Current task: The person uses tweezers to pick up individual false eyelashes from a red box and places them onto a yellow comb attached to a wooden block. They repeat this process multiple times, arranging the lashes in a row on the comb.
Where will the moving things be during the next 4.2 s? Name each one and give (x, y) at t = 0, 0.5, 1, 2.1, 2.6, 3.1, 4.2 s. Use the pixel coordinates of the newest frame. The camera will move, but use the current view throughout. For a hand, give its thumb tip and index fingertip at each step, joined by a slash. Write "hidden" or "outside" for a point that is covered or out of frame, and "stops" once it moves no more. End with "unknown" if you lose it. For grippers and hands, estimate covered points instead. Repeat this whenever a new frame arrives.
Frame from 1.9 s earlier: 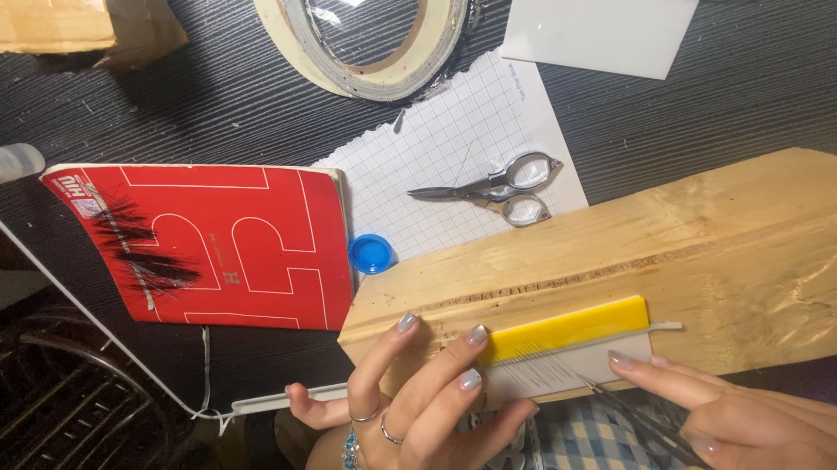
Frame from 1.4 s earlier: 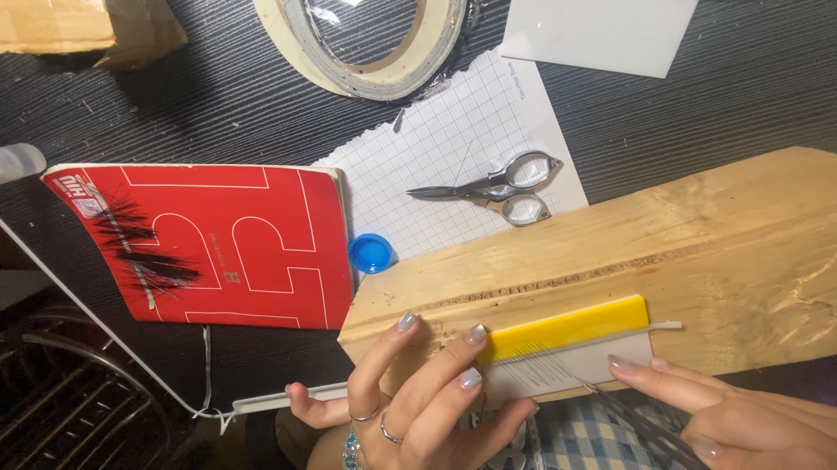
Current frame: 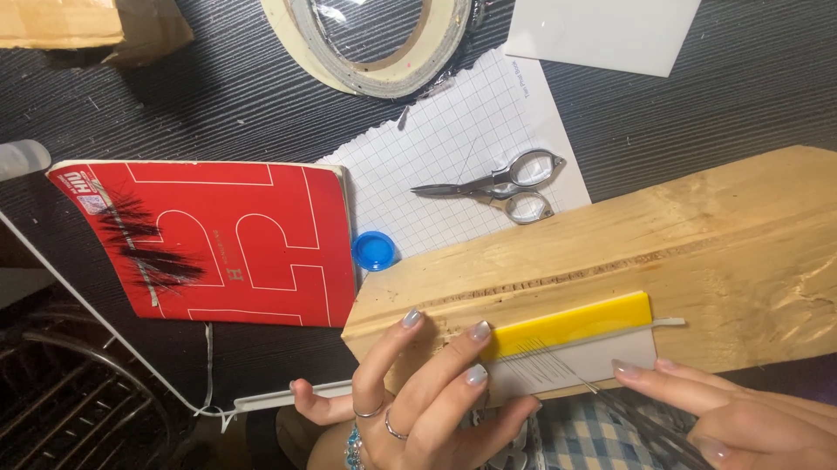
black tweezers: (650, 426) (651, 427) (650, 428) (671, 431) (759, 405) (821, 294) outside
yellow and white lash comb card: (572, 343) (572, 343) (572, 343) (572, 343) (572, 343) (572, 343) outside
left hand: (529, 400)/(471, 380) (531, 406)/(480, 382) (543, 419)/(514, 377) (589, 449)/(547, 345) (545, 440)/(475, 402) (530, 442)/(468, 408) outside
right hand: (712, 455)/(712, 468) (718, 456)/outside (713, 456)/outside (731, 451)/outside outside outside/(836, 341) outside

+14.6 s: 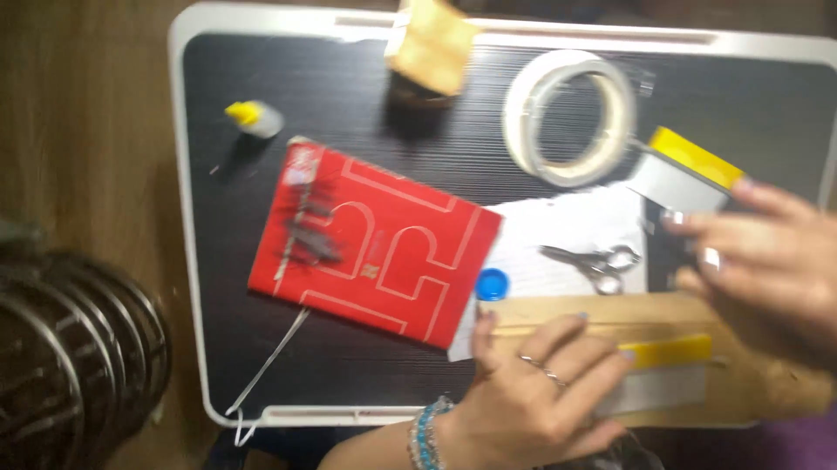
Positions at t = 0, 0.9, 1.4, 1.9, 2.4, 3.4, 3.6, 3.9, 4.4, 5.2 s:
black tweezers: hidden (755, 238) (778, 265) (798, 269) (740, 251) outside outside outside (711, 464) (682, 456)
left hand: (629, 421)/(623, 357) (677, 425)/(646, 364) (673, 428)/(643, 369) (672, 431)/(641, 372) (673, 434)/(641, 374) (663, 433)/(637, 368) (671, 433)/(641, 368) (670, 425)/(641, 361) (666, 405)/(627, 363) (652, 397)/(623, 362)
right hand: (691, 285)/(684, 279) (724, 207)/(728, 208) (749, 226)/(754, 229) (760, 228)/(763, 224) (715, 217)/(717, 218) outside unknown

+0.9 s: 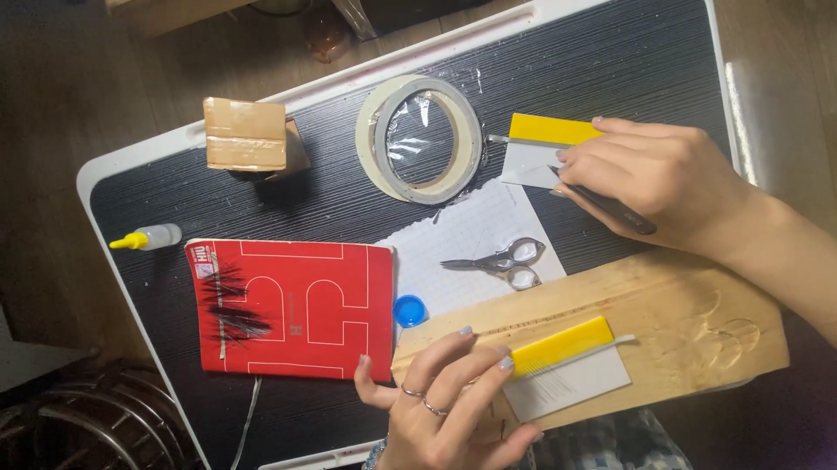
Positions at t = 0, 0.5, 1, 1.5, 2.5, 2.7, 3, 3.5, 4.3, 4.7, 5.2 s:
black tweezers: (605, 204) (640, 223) (647, 226) (603, 218) (654, 466) (647, 466) (638, 467) (630, 446) (613, 439) stops
left hand: (541, 424)/(505, 368) (538, 429)/(505, 373) (536, 432)/(502, 377) (535, 436)/(503, 379) (527, 436)/(498, 374) (530, 436)/(500, 373) (534, 426)/(501, 366) (535, 405)/(500, 368) stops
right hand: (566, 181)/(573, 179) (598, 192)/(611, 190) (598, 195)/(606, 188) (567, 191)/(575, 189) outside unknown

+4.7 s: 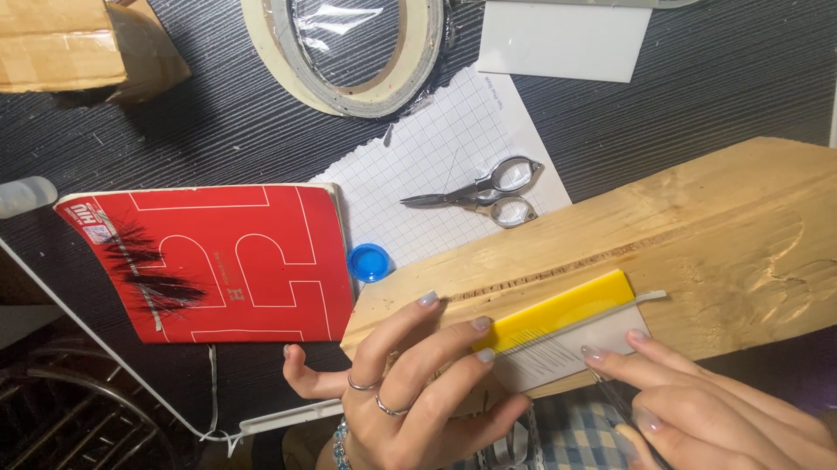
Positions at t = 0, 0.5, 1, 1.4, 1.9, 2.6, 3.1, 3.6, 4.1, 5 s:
black tweezers: (625, 416) (624, 414) (624, 415) (623, 414) (623, 415) (624, 421) (693, 414) (681, 407) (666, 399) (757, 442)
left hand: (522, 394)/(477, 356) (526, 401)/(479, 357) (532, 407)/(483, 355) (538, 408)/(497, 354) (561, 428)/(545, 348) outside/(546, 333) outside/(548, 337) (540, 411)/(491, 345) (538, 390)/(496, 355) (556, 434)/(499, 374)
right hand: (637, 441)/(666, 456) (634, 442)/(670, 453) (639, 448)/(660, 439) (645, 449)/(645, 427) (639, 452)/(653, 441) (667, 443)/(627, 419) (697, 433)/(692, 403) (763, 457)/(753, 445) (657, 412)/(636, 378) (756, 464)/(733, 375)

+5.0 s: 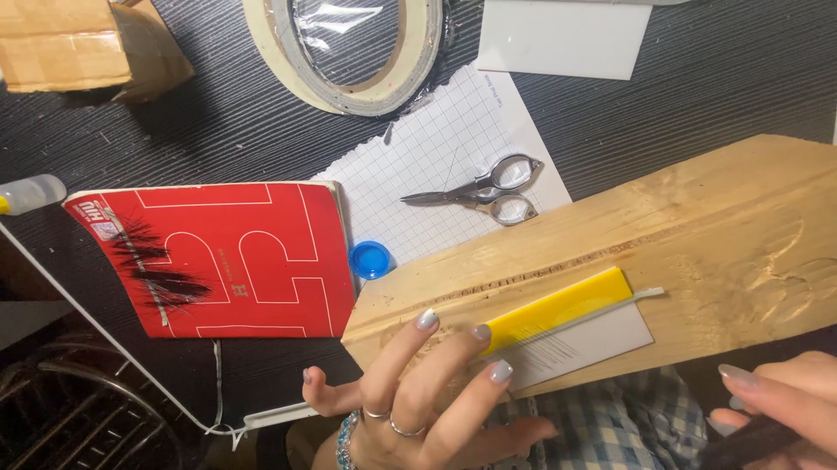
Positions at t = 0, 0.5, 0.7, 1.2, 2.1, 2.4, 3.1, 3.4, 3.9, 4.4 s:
black tweezers: (756, 441) (814, 265) (727, 173) (487, 234) (482, 203) (392, 360) (222, 293) (193, 296) (206, 285) (145, 337)
left hand: (548, 430)/(492, 369) (506, 426)/(473, 380) (465, 467)/(457, 403) (427, 427)/(431, 425) (432, 402)/(436, 412) (418, 415)/(433, 405) (416, 399)/(434, 394) (403, 396)/(422, 397) (386, 399)/(416, 398) (412, 398)/(441, 383)
right hand: (754, 464)/(733, 374) (835, 278)/(810, 214) (775, 203)/(759, 135) (430, 244)/(417, 219) (426, 215)/(431, 196) (355, 328)/(346, 296) (200, 268)/(212, 281) (166, 277)/(196, 285) (192, 273)/(199, 274) (151, 339)/(146, 313)

